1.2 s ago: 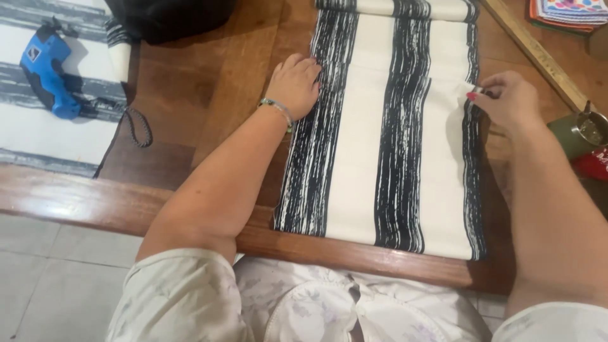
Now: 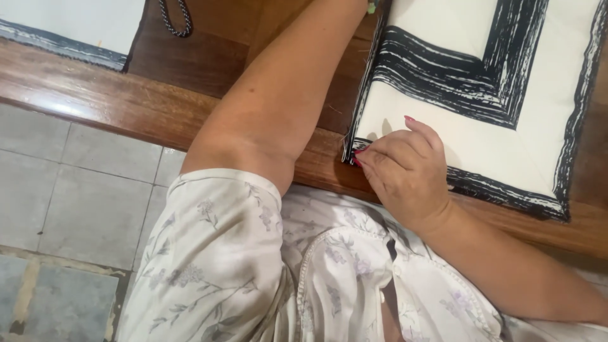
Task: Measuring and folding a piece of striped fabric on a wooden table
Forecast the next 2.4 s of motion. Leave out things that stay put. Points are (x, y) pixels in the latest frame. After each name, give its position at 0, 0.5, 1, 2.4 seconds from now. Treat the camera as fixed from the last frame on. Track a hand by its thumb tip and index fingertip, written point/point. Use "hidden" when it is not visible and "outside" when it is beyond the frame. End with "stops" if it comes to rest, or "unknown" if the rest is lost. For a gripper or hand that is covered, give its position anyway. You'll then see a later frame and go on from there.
black and cream striped fabric: (480, 85) (481, 86) (486, 70) (481, 94)
right hand: (359, 152)/(362, 159) (358, 155)/(358, 159) outside (577, 184)/(594, 163)

